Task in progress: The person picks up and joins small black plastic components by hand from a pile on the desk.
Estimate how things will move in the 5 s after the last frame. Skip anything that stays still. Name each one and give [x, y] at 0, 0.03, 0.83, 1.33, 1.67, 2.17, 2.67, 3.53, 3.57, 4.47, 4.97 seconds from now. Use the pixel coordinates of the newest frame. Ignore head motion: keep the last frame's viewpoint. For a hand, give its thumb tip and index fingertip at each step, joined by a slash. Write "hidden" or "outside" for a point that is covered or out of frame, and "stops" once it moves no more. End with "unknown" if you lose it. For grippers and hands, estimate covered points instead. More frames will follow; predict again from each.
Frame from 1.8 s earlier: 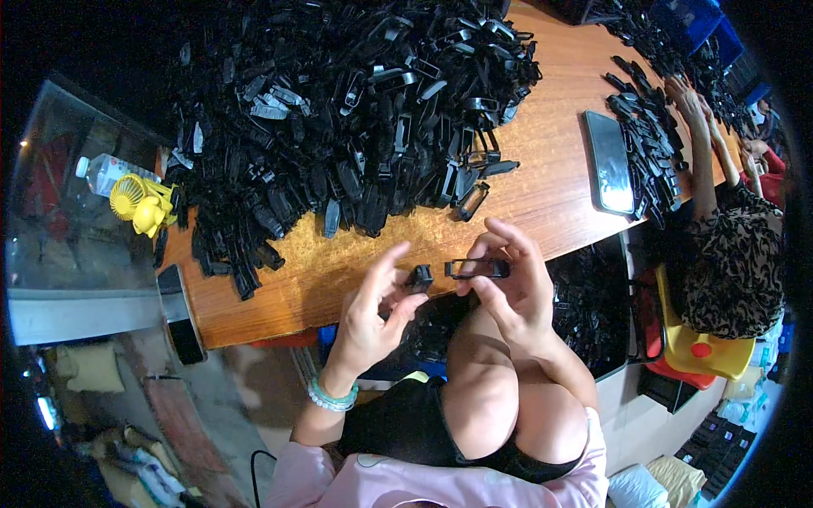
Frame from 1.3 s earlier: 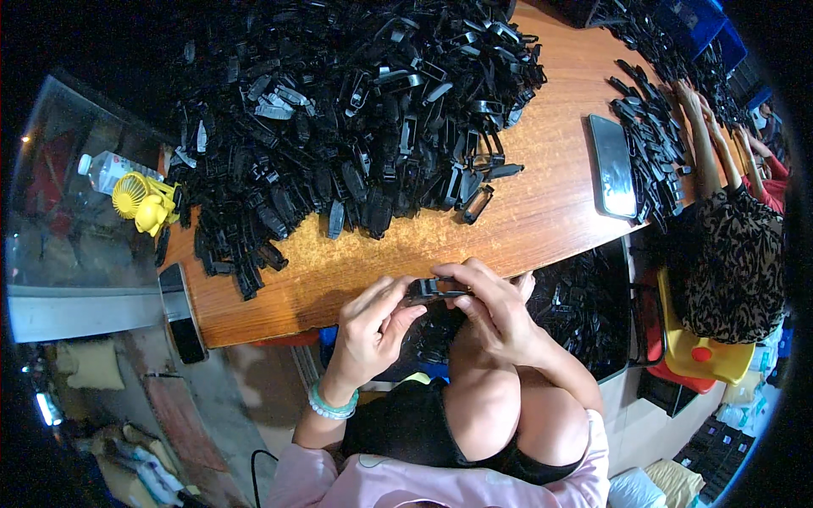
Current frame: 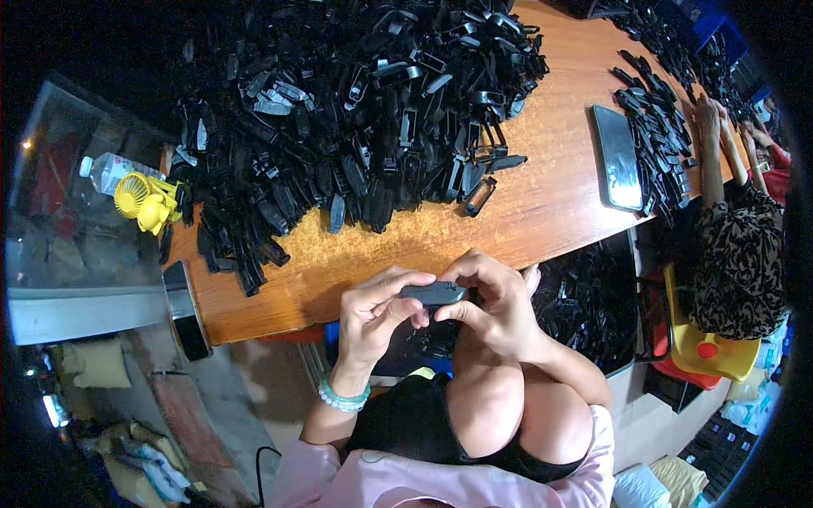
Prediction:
black plastic clip cover: [380, 211] [380, 211] [384, 219] [401, 271] [416, 284] [415, 284] [430, 298] hidden hidden hidden hidden
black plastic clip frame: [479, 196] [479, 196] [480, 197] [462, 257] [445, 282] [434, 286] [444, 307] hidden hidden hidden hidden
black plastic clip cover: hidden hidden hidden [373, 203] [373, 203] [373, 203] [373, 203] [383, 233] [384, 241] [397, 278] [416, 292]
black plastic clip frame: hidden hidden hidden hidden hidden hidden hidden hidden hidden [465, 191] [465, 282]
left hand: [424, 303]/[430, 277] [422, 301]/[429, 275] [384, 227]/[371, 216] [409, 285]/[401, 257] [419, 292]/[408, 267] [411, 291]/[407, 266] [426, 310]/[426, 276] [390, 235]/[375, 225] [391, 243]/[376, 231] [406, 283]/[399, 262] [418, 299]/[411, 269]
right hand: [435, 311]/[439, 281] [436, 310]/[442, 280] [482, 222]/[478, 209] [467, 262]/[477, 202] [450, 291]/[434, 243] [455, 298]/[429, 264] [442, 307]/[440, 277] [464, 220]/[431, 185] [468, 225]/[427, 194] [478, 213]/[483, 191] [452, 300]/[444, 270]

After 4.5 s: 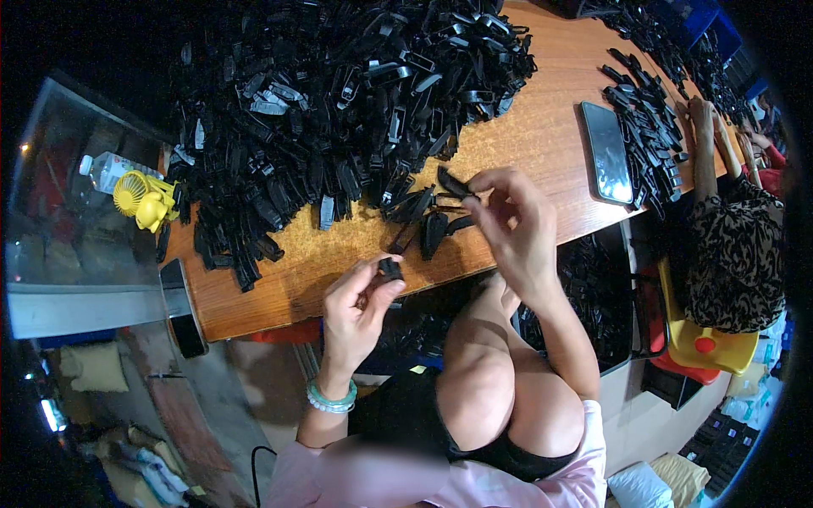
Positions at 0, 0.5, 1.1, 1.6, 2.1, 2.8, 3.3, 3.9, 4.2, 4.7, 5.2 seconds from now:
black plastic clip cover: [390, 269] [409, 281] [408, 285] [418, 283] [433, 274] [448, 290] hidden hidden hidden hidden hidden
black plastic clip frame: [456, 185] [456, 272] [435, 284] [439, 284] [446, 278] [455, 298] hidden hidden hidden hidden hidden
black plastic clip cover: [433, 234] [433, 234] [433, 234] [433, 234] [433, 234] [433, 234] [434, 226] [415, 261] [419, 268] stops
black plastic clip frame: [462, 222] [462, 222] [462, 222] [462, 222] [462, 222] [462, 222] [466, 221] [476, 239] [446, 265] [442, 269] [435, 268]
left hand: [400, 276]/[393, 255] [412, 291]/[405, 262] [408, 294]/[401, 266] [418, 294]/[409, 269] [440, 288]/[427, 258] [428, 289]/[434, 260] [423, 237]/[420, 223] [422, 273]/[425, 246] [421, 281]/[419, 246] [418, 284]/[414, 245] [415, 274]/[407, 251]
right hand: [470, 207]/[474, 186] [445, 291]/[436, 260] [437, 296]/[422, 264] [446, 295]/[433, 258] [446, 285]/[435, 245] [451, 304]/[450, 277] [477, 228]/[471, 207] [468, 250]/[462, 217] [451, 276]/[430, 243] [448, 280]/[433, 239] [449, 284]/[431, 244]

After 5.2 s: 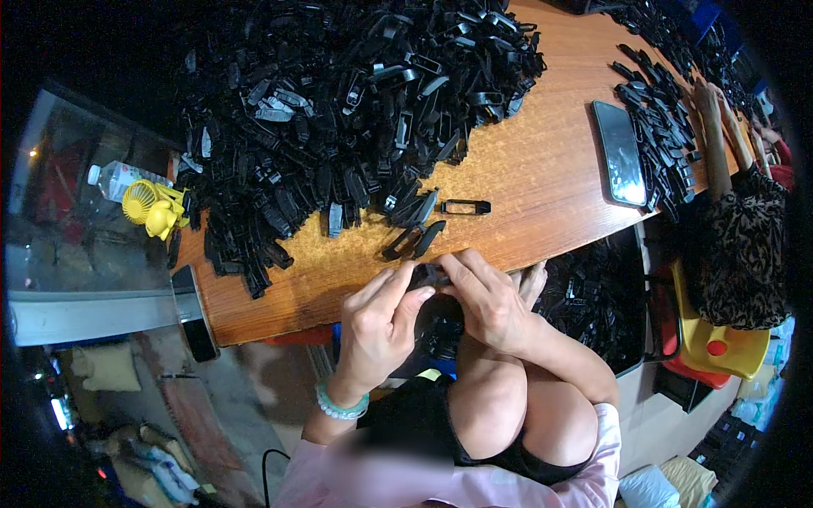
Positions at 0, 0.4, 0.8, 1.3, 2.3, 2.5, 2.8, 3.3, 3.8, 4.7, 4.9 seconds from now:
black plastic clip cover: [424, 276] [421, 276] [423, 293] hidden hidden hidden hidden hidden hidden hidden hidden
black plastic clip frame: [441, 277] [434, 285] [441, 297] hidden hidden hidden hidden hidden hidden hidden hidden
black plastic clip cover: [335, 220] [335, 220] [335, 220] [335, 221] [394, 285] [397, 284] [411, 297] hidden hidden hidden hidden
black plastic clip frame: [467, 207] [467, 207] [467, 207] [464, 206] [415, 285] [414, 284] [426, 303] hidden hidden hidden hidden
black plastic clip cover: hidden hidden hidden hidden hidden hidden [348, 214] [346, 238] [344, 262] [402, 296] [401, 296]
black plastic clip frame: [429, 237] [429, 237] [429, 237] [429, 237] [429, 237] [429, 237] [429, 237] [429, 237] [450, 259] [425, 296] [418, 296]
left hand: [422, 281]/[414, 258] [424, 294]/[418, 255] [411, 307]/[420, 276] [334, 228]/[324, 220] [399, 287]/[391, 266] [419, 285]/[407, 255] [408, 301]/[411, 269] [356, 219]/[365, 199] [355, 268]/[343, 249] [405, 304]/[396, 282] [402, 303]/[390, 285]
right hand: [457, 289]/[439, 250] [437, 288]/[436, 241] [442, 295]/[440, 275] [476, 210]/[468, 192] [428, 295]/[412, 259] [429, 290]/[410, 254] [419, 309]/[425, 277] [419, 284]/[416, 263] [447, 260]/[454, 248] [426, 307]/[412, 273] [425, 304]/[412, 271]

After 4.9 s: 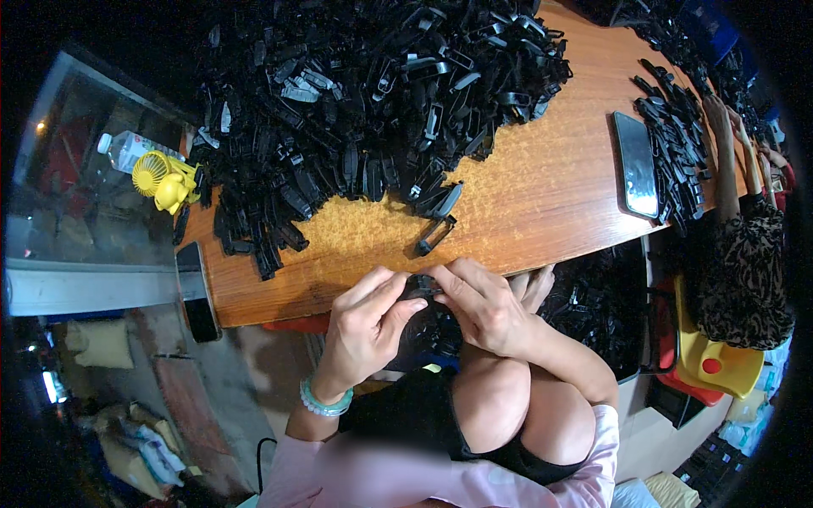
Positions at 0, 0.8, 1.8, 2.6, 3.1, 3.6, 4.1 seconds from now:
black plastic clip frame: [436, 235] [436, 235] [474, 250] [436, 271] [447, 302] hidden hidden
black plastic clip cover: hidden hidden [408, 234] [421, 270] [432, 295] hidden hidden
black plastic clip cover: hidden hidden [375, 212] [375, 212] [375, 212] [378, 215] [401, 256]
black plastic clip frame: hidden hidden [463, 205] [463, 205] [463, 205] [464, 209] [480, 244]
black plastic clip frame: hidden hidden [449, 210] [449, 210] [449, 210] [451, 211] [465, 218]
left hand: [418, 295]/[406, 275] [393, 236]/[395, 214] [407, 243]/[394, 226] [437, 274]/[426, 240] [428, 306]/[434, 276] [381, 222]/[363, 221] [401, 266]/[387, 265]
right hand: [439, 298]/[431, 263] [425, 320]/[427, 290] [468, 257]/[462, 222] [450, 283]/[431, 240] [441, 309]/[446, 283] [470, 225]/[469, 192] [481, 248]/[487, 211]

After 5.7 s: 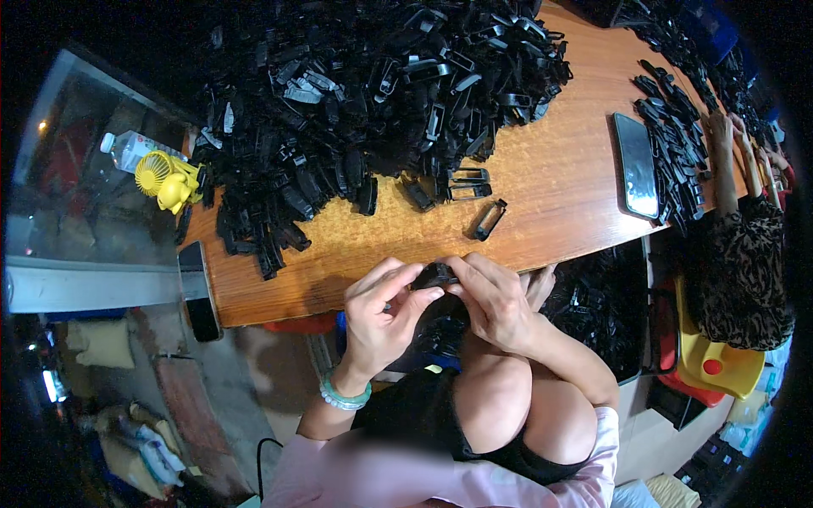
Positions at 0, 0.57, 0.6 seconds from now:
black plastic clip cover: [432, 276] [442, 293] [445, 296]
black plastic clip frame: [448, 276] [455, 300] [458, 303]
left hand: [434, 286]/[419, 267] [424, 297]/[435, 269] [422, 298]/[434, 272]
right hand: [449, 287]/[444, 254] [446, 307]/[457, 277] [445, 311]/[455, 282]

